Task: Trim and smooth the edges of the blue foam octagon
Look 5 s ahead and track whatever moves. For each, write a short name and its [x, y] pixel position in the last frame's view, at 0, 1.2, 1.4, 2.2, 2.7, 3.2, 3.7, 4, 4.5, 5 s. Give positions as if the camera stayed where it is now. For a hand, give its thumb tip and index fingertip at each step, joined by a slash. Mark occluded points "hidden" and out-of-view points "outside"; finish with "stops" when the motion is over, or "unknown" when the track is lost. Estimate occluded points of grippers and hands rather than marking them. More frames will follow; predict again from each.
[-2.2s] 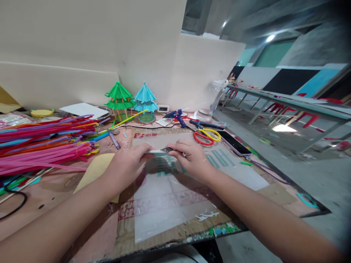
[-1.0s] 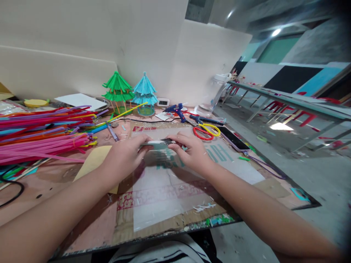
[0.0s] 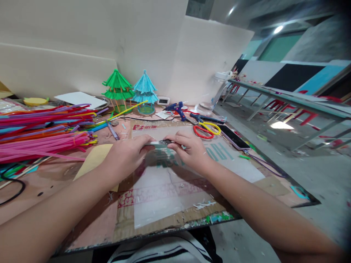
small metal snips: [171, 142] [178, 140] [180, 138] [174, 137] stops
left hand: [149, 147]/[151, 145] [143, 122]/[142, 134] [154, 138]/[151, 135] [149, 144]/[152, 142] stops
right hand: [167, 145]/[163, 140] [169, 142]/[170, 144] [170, 139]/[170, 142] [172, 139]/[170, 135] [171, 140]/[169, 136] stops

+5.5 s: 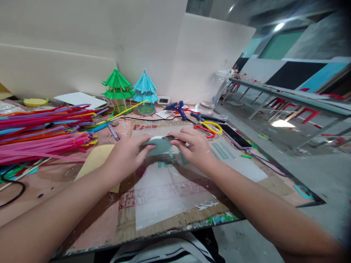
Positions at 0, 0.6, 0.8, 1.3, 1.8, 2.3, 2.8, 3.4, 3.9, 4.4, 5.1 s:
light blue foam octagon: [158, 145] [156, 151] [152, 156] [158, 142] stops
small metal snips: [172, 138] [177, 143] [173, 146] [179, 139] [173, 137] [172, 138] [172, 138] [172, 137] [172, 138] [172, 138] [171, 141]
left hand: [153, 146]/[154, 145] [157, 144]/[154, 132] [146, 128]/[145, 138] [155, 142]/[154, 140] [149, 144]/[152, 142] [148, 144]/[152, 143] stops
right hand: [169, 141]/[167, 136] [166, 145]/[169, 150] [164, 148]/[165, 153] [169, 139]/[168, 140] [172, 140]/[167, 134] [171, 142]/[166, 137] [171, 141]/[167, 136] [171, 140]/[166, 136] [170, 142]/[167, 136] [170, 141]/[167, 135] [169, 144]/[165, 140]

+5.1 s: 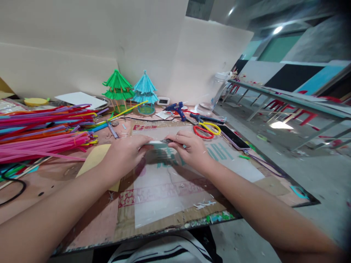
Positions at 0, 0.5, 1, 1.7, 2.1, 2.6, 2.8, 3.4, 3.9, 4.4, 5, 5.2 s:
light blue foam octagon: [157, 145] [158, 144] [156, 134] [159, 139] [159, 138] [157, 143] stops
small metal snips: [170, 141] [170, 140] [184, 126] [182, 133] [188, 125] [181, 135] [182, 132] [173, 135] [171, 139] stops
left hand: [148, 146]/[151, 145] [149, 147]/[151, 144] [152, 141]/[147, 123] [157, 138]/[152, 136] [155, 137]/[149, 135] [156, 138]/[152, 135] [155, 140]/[153, 136] [151, 144]/[153, 141] stops
right hand: [168, 145]/[164, 140] [168, 144]/[165, 139] [182, 128]/[178, 125] [174, 133]/[179, 144] [177, 129]/[176, 138] [171, 136]/[174, 144] [174, 133]/[170, 135] [172, 139]/[167, 133] [170, 143]/[164, 136] stops

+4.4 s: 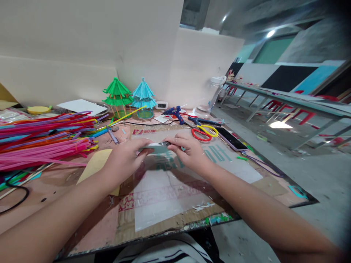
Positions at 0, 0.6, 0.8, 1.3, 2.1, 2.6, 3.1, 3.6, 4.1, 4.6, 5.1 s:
light blue foam octagon: [156, 148] [157, 148] [156, 147] [156, 148] [158, 146] [157, 146] [157, 148] [153, 138] [157, 142] [152, 142] [152, 143]
small metal snips: [169, 144] [169, 143] [170, 142] [171, 141] [172, 138] [169, 143] [169, 144] [180, 134] [180, 134] [183, 137] [175, 132]
left hand: [148, 150]/[152, 147] [149, 150]/[152, 147] [149, 149]/[152, 146] [150, 149]/[152, 147] [149, 149]/[152, 146] [148, 149]/[151, 145] [150, 150]/[153, 148] [148, 134]/[145, 132] [153, 139]/[149, 138] [151, 142]/[148, 139] [148, 145]/[148, 141]
right hand: [167, 146]/[162, 142] [168, 145]/[163, 142] [168, 145]/[163, 141] [169, 142]/[164, 139] [170, 143]/[165, 134] [168, 146]/[163, 142] [167, 144]/[162, 142] [183, 131]/[180, 126] [166, 143]/[164, 147] [185, 140]/[184, 142] [178, 135]/[171, 129]

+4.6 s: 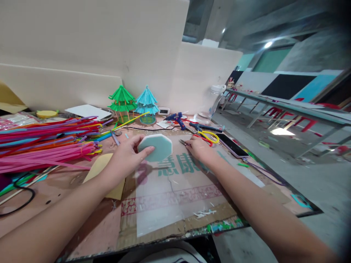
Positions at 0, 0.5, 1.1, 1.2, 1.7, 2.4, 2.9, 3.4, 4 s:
small metal snips: [185, 143] [177, 138] [170, 146] [169, 149] [170, 145] [169, 146] [168, 151] [169, 147] [166, 149]
left hand: [154, 147]/[151, 144] [151, 150]/[150, 146] [150, 154]/[151, 153] [150, 155]/[151, 153] stops
right hand: [187, 145]/[186, 148] [180, 141]/[173, 135] [173, 150]/[167, 145] [172, 151]/[167, 147] [174, 148]/[168, 144] [173, 150]/[167, 146] [170, 153]/[164, 148] [172, 150]/[166, 146] [169, 152]/[164, 149]

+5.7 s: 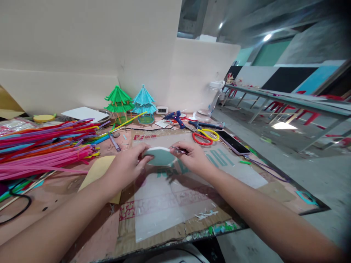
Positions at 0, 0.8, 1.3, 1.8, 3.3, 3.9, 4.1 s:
light blue foam octagon: [160, 156] [160, 152] [157, 150] stops
small metal snips: [180, 150] [179, 147] [173, 141] [171, 146] stops
left hand: [151, 156]/[150, 155] [152, 150]/[151, 141] [146, 152]/[146, 150] stops
right hand: [171, 151]/[169, 155] [169, 147]/[172, 151] [175, 144]/[170, 139] [171, 150]/[168, 144] stops

